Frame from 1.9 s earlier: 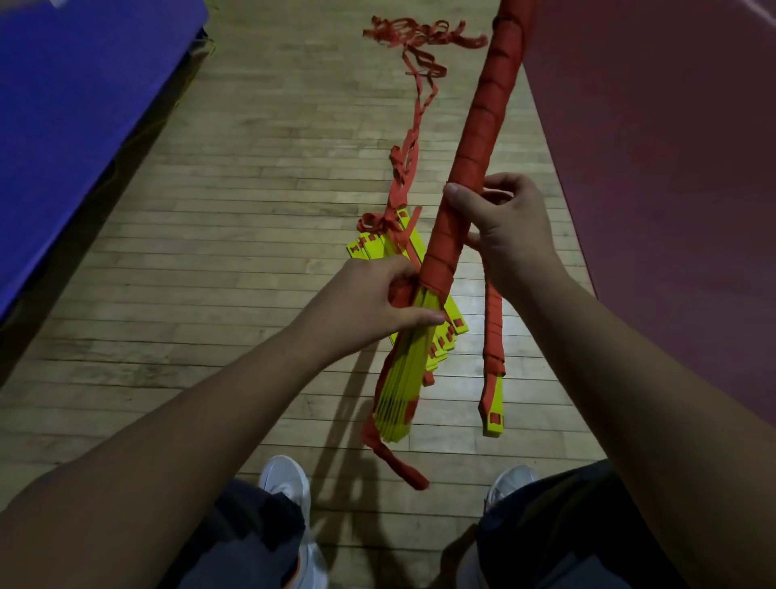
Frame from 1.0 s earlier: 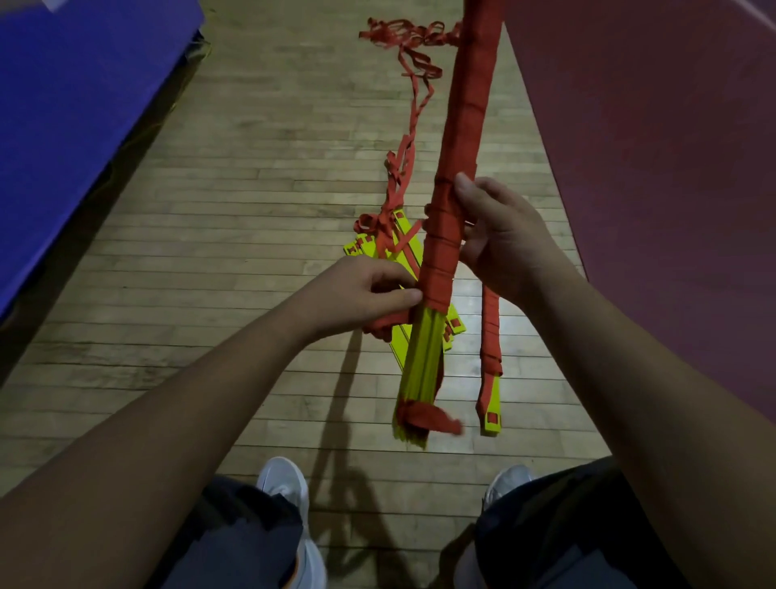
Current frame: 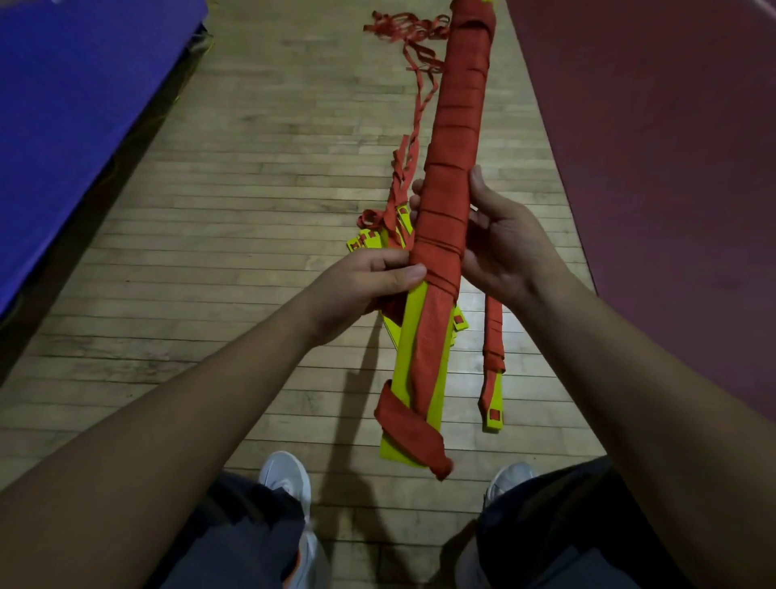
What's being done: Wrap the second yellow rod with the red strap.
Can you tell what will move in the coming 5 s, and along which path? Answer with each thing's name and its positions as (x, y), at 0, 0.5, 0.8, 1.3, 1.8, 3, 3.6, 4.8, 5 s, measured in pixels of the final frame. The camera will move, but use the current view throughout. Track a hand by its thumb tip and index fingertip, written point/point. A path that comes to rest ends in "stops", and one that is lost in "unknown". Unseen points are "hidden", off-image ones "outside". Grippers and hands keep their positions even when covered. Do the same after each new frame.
yellow slat bundle wrapped in red: (445, 209) (474, 182) (464, 176) (458, 188) (470, 180) (478, 180) (461, 180) (472, 179) (473, 180)
long red strap: (393, 301) (401, 286) (397, 269) (398, 309) (400, 290) (392, 294) (401, 291) (405, 300) (394, 292)
left hand: (425, 274)/(434, 285) (440, 316)/(420, 276) (422, 292)/(433, 268) (429, 289)/(436, 294) (435, 307)/(414, 297) (424, 315)/(411, 300) (420, 312)/(417, 313) (436, 293)/(441, 292) (422, 304)/(407, 313)
right hand: (464, 172)/(419, 188) (452, 187)/(465, 185) (495, 157)/(470, 164) (477, 162)/(438, 170) (448, 190)/(465, 192) (453, 196)/(470, 201) (471, 175)/(438, 185) (488, 162)/(444, 171) (473, 178)/(456, 180)

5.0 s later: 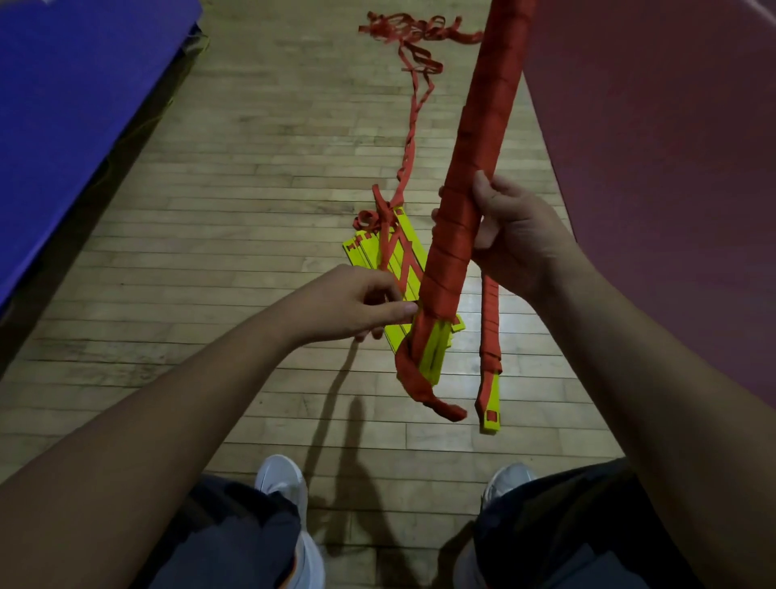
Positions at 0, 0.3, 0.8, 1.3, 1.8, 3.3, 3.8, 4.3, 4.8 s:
yellow slat bundle wrapped in red: (467, 182) (468, 181) (467, 176) (467, 173) (472, 171) (459, 165) (459, 167) (466, 169) (466, 167)
long red strap: (388, 295) (401, 302) (400, 287) (392, 300) (390, 304) (382, 291) (375, 313) (379, 326) (377, 326)
left hand: (417, 307)/(401, 316) (439, 343)/(425, 284) (426, 319)/(446, 278) (436, 327)/(427, 305) (422, 329)/(410, 309) (410, 300)/(425, 272) (396, 327)/(414, 288) (395, 306)/(419, 293) (402, 316)/(406, 279)
right hand: (466, 180)/(449, 183) (444, 193)/(468, 185) (480, 171)/(434, 176) (457, 187)/(447, 190) (442, 203)/(447, 201) (453, 182)/(423, 184) (442, 207)/(439, 187) (447, 198)/(447, 181) (445, 198)/(448, 182)

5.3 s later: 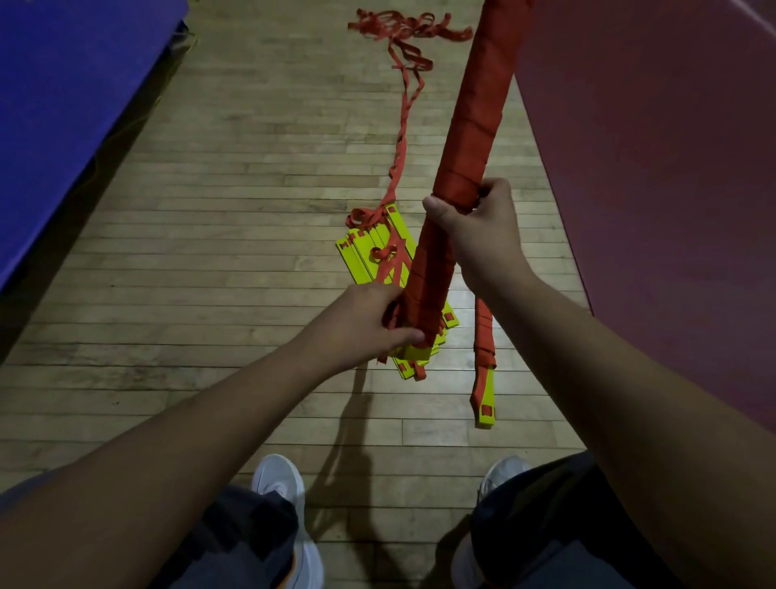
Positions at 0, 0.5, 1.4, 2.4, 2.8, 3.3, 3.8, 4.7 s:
yellow slat bundle wrapped in red: (466, 160) (449, 152) (445, 155) (437, 150) (441, 152) (453, 149) (443, 148) (462, 149)
long red strap: (393, 316) (371, 331) (374, 298) (381, 302) (381, 330) (370, 323) (383, 305) (367, 327)
left hand: (425, 333)/(408, 316) (406, 327)/(425, 297) (401, 318)/(407, 289) (413, 321)/(397, 287) (416, 312)/(428, 285) (397, 312)/(390, 295) (409, 328)/(411, 280) (383, 311)/(392, 309)
right hand: (426, 200)/(461, 188) (456, 168)/(413, 180) (443, 176)/(453, 181) (400, 212)/(428, 196) (452, 184)/(421, 184) (425, 214)/(431, 189) (429, 189)/(446, 186) (466, 173)/(436, 180)

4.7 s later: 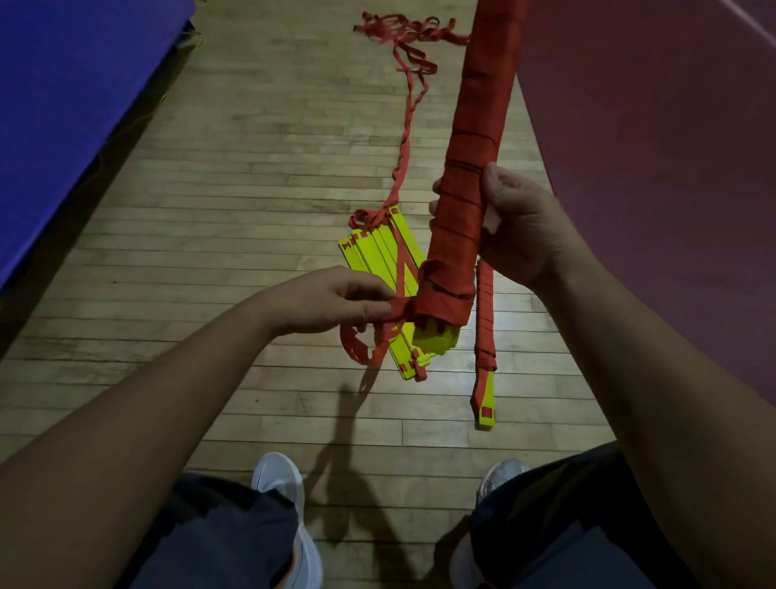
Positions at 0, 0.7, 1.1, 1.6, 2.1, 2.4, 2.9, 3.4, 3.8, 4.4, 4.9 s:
yellow slat bundle wrapped in red: (472, 152) (456, 147) (455, 139) (444, 151) (451, 155) (448, 157) (457, 167) (452, 166) (436, 177) (458, 178) (436, 177)
long red strap: (373, 325) (382, 350) (387, 349) (367, 326) (368, 345) (374, 338) (374, 335) (363, 359) (370, 345) (364, 321) (366, 280)
left hand: (391, 310)/(398, 308) (418, 323)/(406, 293) (409, 351)/(428, 313) (374, 300)/(378, 296) (413, 306)/(400, 257) (416, 304)/(421, 263) (394, 317)/(405, 280) (415, 307)/(393, 244) (403, 315)/(419, 276) (400, 286)/(393, 278) (399, 283)/(397, 249)
right hand: (475, 175)/(445, 181) (421, 195)/(447, 187) (462, 177)/(416, 182) (432, 211)/(419, 195) (408, 208)/(435, 200) (473, 169)/(458, 185) (444, 210)/(433, 195) (402, 216)/(442, 201) (459, 171)/(414, 185) (446, 200)/(441, 194) (451, 189)/(452, 192)

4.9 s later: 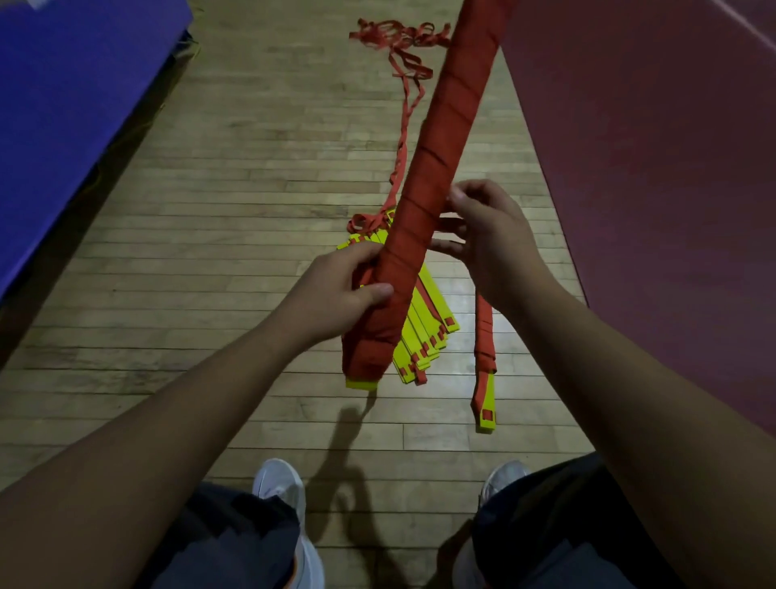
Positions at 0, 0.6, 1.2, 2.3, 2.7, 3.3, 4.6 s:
yellow slat bundle wrapped in red: (429, 182) (431, 193) (428, 192) (426, 208) (442, 212) (436, 214) (433, 234)
long red strap: (361, 285) (363, 332) (361, 320) (377, 321) (369, 329) (364, 318) (375, 303)
left hand: (394, 288)/(392, 253) (387, 306)/(393, 295) (392, 295)/(399, 267) (402, 300)/(417, 269) (403, 313)/(402, 300) (409, 292)/(393, 263) (426, 313)/(401, 267)
right hand: (444, 193)/(445, 197) (433, 210)/(420, 195) (449, 190)/(447, 199) (453, 182)/(440, 187) (455, 189)/(431, 194) (434, 199)/(439, 210) (428, 203)/(436, 229)

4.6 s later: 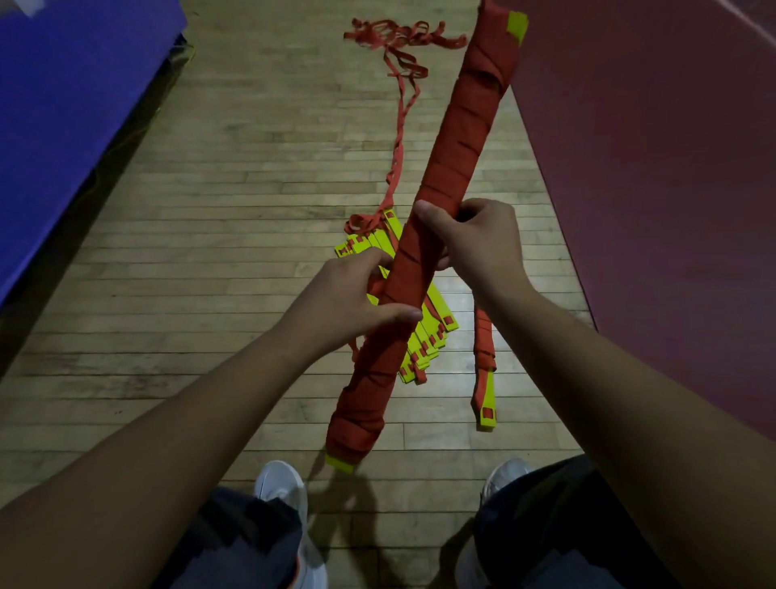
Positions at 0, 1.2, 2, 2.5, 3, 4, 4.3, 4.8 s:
yellow slat bundle wrapped in red: (427, 233) (416, 243) (416, 264) (412, 285) (406, 291) (420, 266) (426, 261) (422, 247)
long red strap: (370, 304) (361, 335) (368, 352) (364, 350) (371, 345) (378, 351) (371, 348) (348, 342)
left hand: (421, 312)/(395, 267) (417, 308)/(388, 284) (415, 319)/(412, 304) (432, 326)/(407, 307) (415, 312)/(422, 298) (403, 307)/(415, 289) (417, 308)/(422, 280) (412, 292)/(402, 290)
right hand: (420, 202)/(429, 228) (395, 214)/(417, 235) (422, 196)/(417, 213) (425, 205)/(438, 223) (422, 198)/(405, 207) (449, 188)/(425, 194) (434, 194)/(404, 199) (421, 207)/(425, 216)

